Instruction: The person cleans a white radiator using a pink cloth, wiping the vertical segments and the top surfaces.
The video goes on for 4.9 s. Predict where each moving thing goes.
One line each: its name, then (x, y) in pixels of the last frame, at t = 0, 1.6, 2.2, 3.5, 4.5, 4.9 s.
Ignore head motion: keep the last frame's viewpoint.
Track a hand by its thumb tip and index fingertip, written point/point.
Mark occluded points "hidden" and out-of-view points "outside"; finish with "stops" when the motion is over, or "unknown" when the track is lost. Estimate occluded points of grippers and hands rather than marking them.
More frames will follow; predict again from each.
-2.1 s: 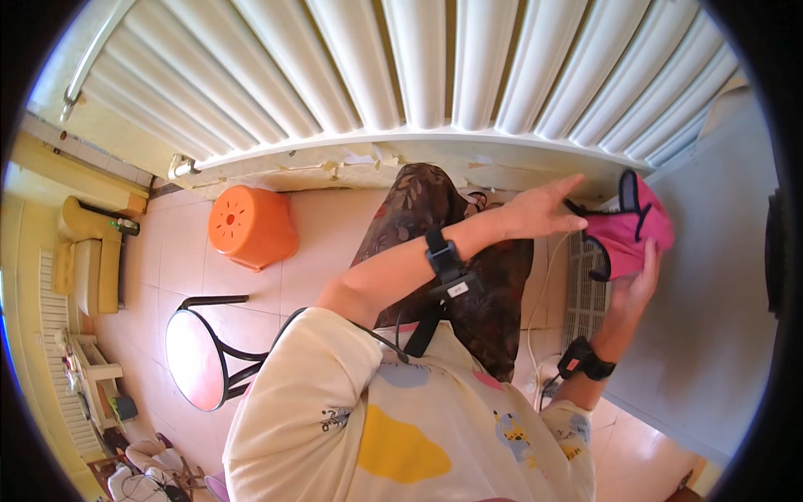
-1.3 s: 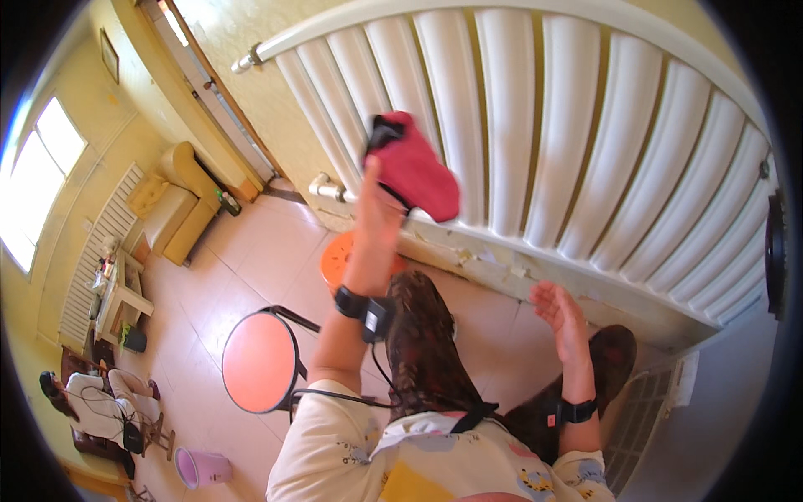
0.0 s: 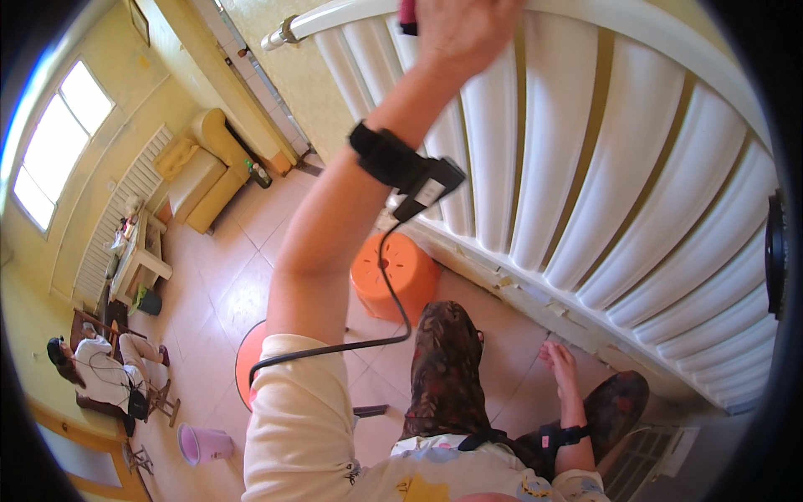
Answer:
pink cloth with black trim: (408, 15) (343, 37) (332, 56) (383, 192) (409, 215) (402, 136)
left hand: outside (330, 21)/(305, 22) (308, 32)/(300, 46) (361, 165)/(360, 171) (400, 199)/(388, 198) (390, 114)/(369, 104)
right hand: (551, 345)/(544, 346) (554, 355)/(553, 352) (577, 355)/(579, 348) (716, 325)/(734, 329) (711, 345)/(723, 345) (709, 344)/(721, 343)

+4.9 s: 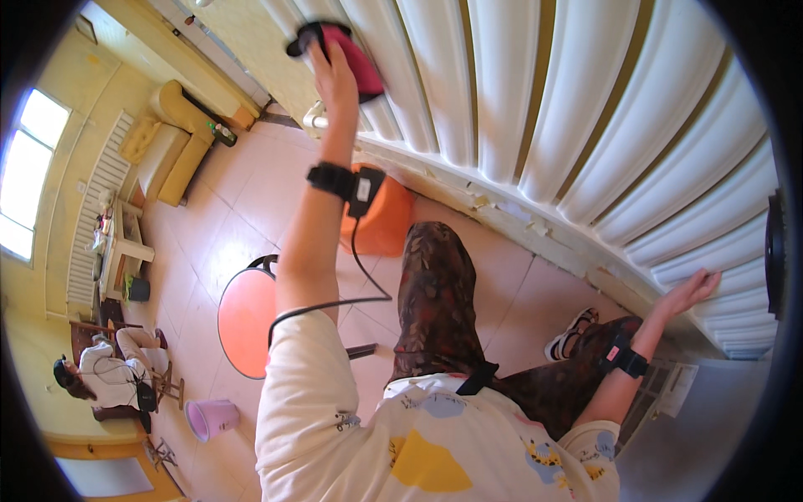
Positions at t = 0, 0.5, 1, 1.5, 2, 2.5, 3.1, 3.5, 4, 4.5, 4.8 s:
pink cloth with black trim: (345, 60) (364, 75) (367, 25) (398, 110) outside (441, 130) outside (460, 134) (520, 33) (514, 180) (529, 170)
left hand: (329, 40)/(308, 36) (366, 60)/(335, 55) (386, 16)/(346, 7) (414, 102)/(375, 100) outside (466, 152)/(459, 137) outside (492, 156)/(481, 134) (521, 0)/outside (523, 203)/(521, 178) (516, 172)/(531, 153)
right hand: (704, 269)/(716, 271) (701, 269)/(714, 269) (695, 268)/(708, 267) (694, 267)/(709, 266) (689, 266)/(705, 263) stops

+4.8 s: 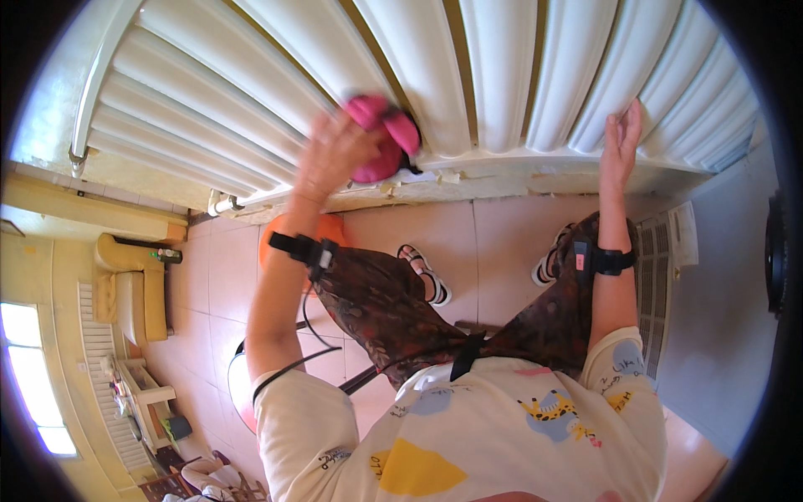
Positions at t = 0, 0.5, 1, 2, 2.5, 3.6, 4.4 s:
pink cloth with black trim: (380, 138) (365, 99) (420, 156) (397, 128) outside (454, 93) (486, 154)
left hand: (371, 148)/(371, 123) (385, 103)/(365, 77) (405, 174)/(412, 160) (404, 135)/(397, 111) (380, 4)/outside (421, 83)/(438, 64) (458, 143)/(474, 135)
right hand: (609, 114)/(631, 100) (603, 116)/(627, 99) (596, 115)/(619, 99) (580, 138)/(602, 117) (580, 141)/(603, 121) stops

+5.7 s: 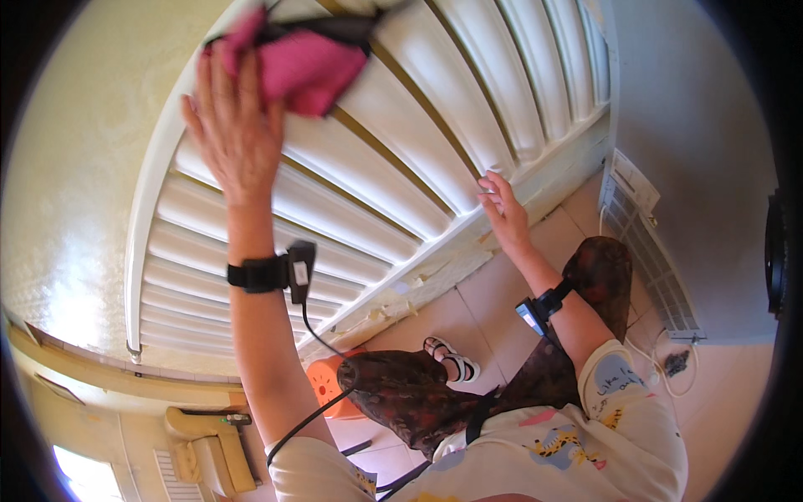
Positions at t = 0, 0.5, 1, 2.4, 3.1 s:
pink cloth with black trim: (299, 65) (456, 179) (413, 80) (520, 168) (496, 73)
left hand: (285, 99)/(269, 60) (445, 200)/(455, 177) (381, 87)/(392, 53) (435, 170)/(423, 111) (207, 38)/(197, 67)
right hand: (482, 198)/(487, 173) (487, 190)/(497, 168) (501, 194)/(522, 171) (531, 151)/(517, 144) (488, 96)/(489, 66)

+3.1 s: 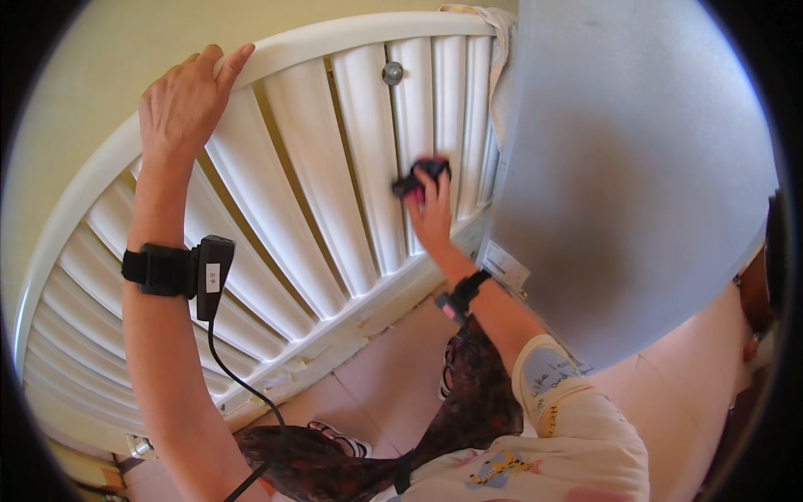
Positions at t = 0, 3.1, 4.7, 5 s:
pink cloth with black trim: (423, 178) (406, 256) (393, 197) (373, 168)
left hand: (248, 50)/(209, 73) (257, 34)/(224, 61) (286, 30)/(260, 51) (287, 26)/(258, 43)
right hand: (410, 197)/(420, 172) (385, 258)/(409, 242) (355, 244)/(339, 218) (330, 213)/(324, 175)

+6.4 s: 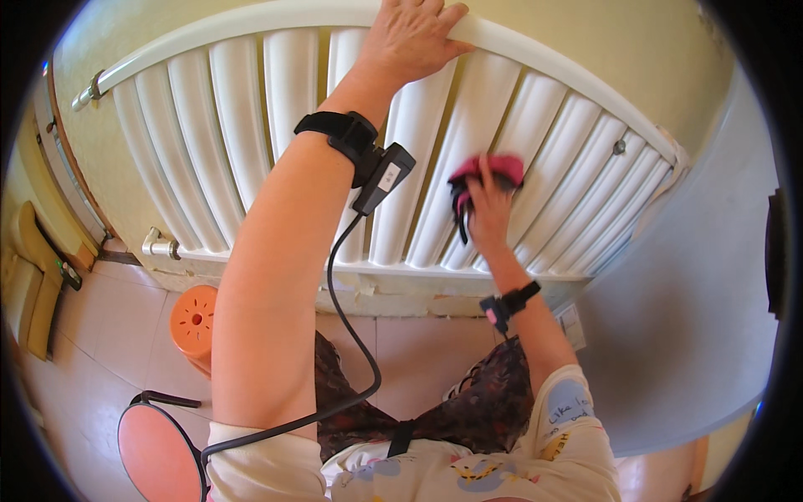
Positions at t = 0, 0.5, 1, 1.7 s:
pink cloth with black trim: (484, 183) (454, 185) (455, 195) (392, 219)
left hand: (468, 41)/(461, 4) (467, 41)/(461, 2) (427, 37)/outside (397, 17)/outside
right hand: (474, 196)/(469, 175) (439, 201)/(428, 188) (452, 218)/(445, 214) (397, 238)/(388, 232)

